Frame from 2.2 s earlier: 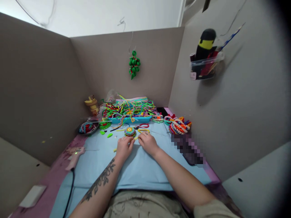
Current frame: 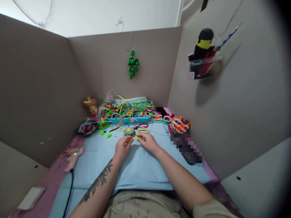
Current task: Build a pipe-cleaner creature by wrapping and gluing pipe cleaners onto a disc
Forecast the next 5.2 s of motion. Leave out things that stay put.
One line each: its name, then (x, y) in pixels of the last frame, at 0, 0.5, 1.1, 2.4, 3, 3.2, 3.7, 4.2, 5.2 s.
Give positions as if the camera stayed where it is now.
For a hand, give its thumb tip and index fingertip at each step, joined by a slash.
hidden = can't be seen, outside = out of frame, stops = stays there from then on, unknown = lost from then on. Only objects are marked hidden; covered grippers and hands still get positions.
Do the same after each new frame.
pale yellow coiled pipe cleaner: (135, 138) (135, 140) (134, 138) (135, 139) (135, 140) (135, 138) (136, 140) (140, 141) (136, 132)
left hand: (133, 140)/(132, 138) (135, 141)/(135, 140) (134, 141)/(132, 138) (133, 139)/(133, 140) (134, 140)/(133, 140) (133, 139)/(132, 139) (134, 140)/(133, 140) (116, 143)/(119, 143) (128, 132)/(125, 129)
right hand: (138, 139)/(136, 136) (136, 140)/(135, 140) (137, 139)/(134, 137) (136, 140)/(134, 138) (137, 139)/(135, 140) (137, 139)/(136, 140) (136, 141)/(133, 139) (137, 140)/(135, 139) (134, 132)/(134, 131)

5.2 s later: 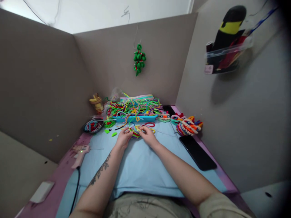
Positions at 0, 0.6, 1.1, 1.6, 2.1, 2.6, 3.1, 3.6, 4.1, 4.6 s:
pale yellow coiled pipe cleaner: (142, 131) (143, 134) (142, 133) (140, 133) (139, 134) (139, 134) (139, 135) (139, 136) (135, 132) (138, 129)
left hand: (133, 132)/(130, 128) (139, 134)/(136, 133) (137, 136)/(138, 134) (137, 136)/(137, 133) (137, 136)/(137, 134) (137, 137)/(139, 135) (137, 137)/(139, 135) (137, 139)/(138, 135) (131, 132)/(130, 129) (134, 134)/(133, 128)

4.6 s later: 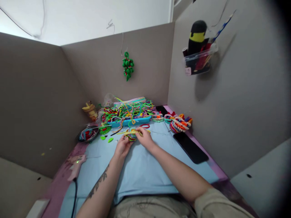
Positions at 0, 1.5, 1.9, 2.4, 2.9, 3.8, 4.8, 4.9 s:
pale yellow coiled pipe cleaner: (133, 132) (129, 134) (130, 136) (130, 135) (128, 143) (123, 145) (143, 123) (136, 122)
multicolored pipe-cleaner disc: (130, 136) (129, 137) (129, 137) (129, 136) (129, 137) (130, 145) (131, 134) (131, 134)
left hand: (130, 137)/(128, 132) (131, 136)/(125, 132) (126, 135)/(123, 133) (125, 134)/(127, 131) (124, 139)/(124, 130) (125, 139)/(129, 132) (127, 134)/(124, 130) (128, 135)/(126, 130)
right hand: (137, 133)/(135, 131) (134, 140)/(130, 138) (137, 134)/(135, 133) (137, 134)/(138, 134) (136, 138)/(137, 134) (135, 140)/(132, 129) (135, 134)/(137, 130) (135, 134)/(136, 132)

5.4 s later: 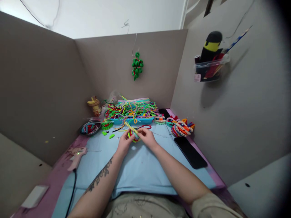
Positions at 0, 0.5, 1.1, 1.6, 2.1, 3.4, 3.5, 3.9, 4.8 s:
pale yellow coiled pipe cleaner: (132, 128) (134, 129) (135, 127) (140, 136) (142, 139) stops
multicolored pipe-cleaner disc: (133, 135) (132, 138) (132, 136) (137, 137) (139, 137) (139, 139) (139, 139) (140, 140) (139, 138)
left hand: (134, 135)/(132, 129) (132, 133)/(130, 131) (136, 138)/(134, 133) (140, 143)/(140, 140) (139, 146)/(144, 145) (140, 147)/(143, 147) stops
right hand: (138, 134)/(136, 132) (135, 139)/(133, 139) (138, 136)/(135, 136) (140, 130)/(141, 129) (140, 132)/(139, 131) (142, 133)/(140, 134) stops

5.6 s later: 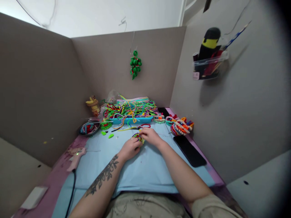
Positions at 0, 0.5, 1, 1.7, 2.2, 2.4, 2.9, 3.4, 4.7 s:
pale yellow coiled pipe cleaner: (143, 140) (145, 146) (147, 153) (145, 151) (146, 153) (139, 139) (132, 129) (134, 130) (134, 132)
multicolored pipe-cleaner disc: (139, 139) (141, 145) (143, 150) (141, 148) (143, 151) (136, 138) (132, 134) (135, 134) (135, 136)
left hand: (139, 147)/(142, 147) (139, 153)/(143, 152) (138, 157)/(143, 159) (136, 156)/(141, 158) (136, 157)/(142, 159) (136, 145)/(136, 142) (135, 133)/(128, 129) (137, 136)/(131, 130) (137, 135)/(130, 130)
right hand: (142, 135)/(138, 135) (143, 139)/(141, 140) (147, 148)/(145, 147) (144, 145)/(143, 144) (144, 148)/(144, 148) (144, 130)/(142, 130) (137, 135)/(135, 132) (140, 132)/(138, 132) (140, 133)/(138, 133)

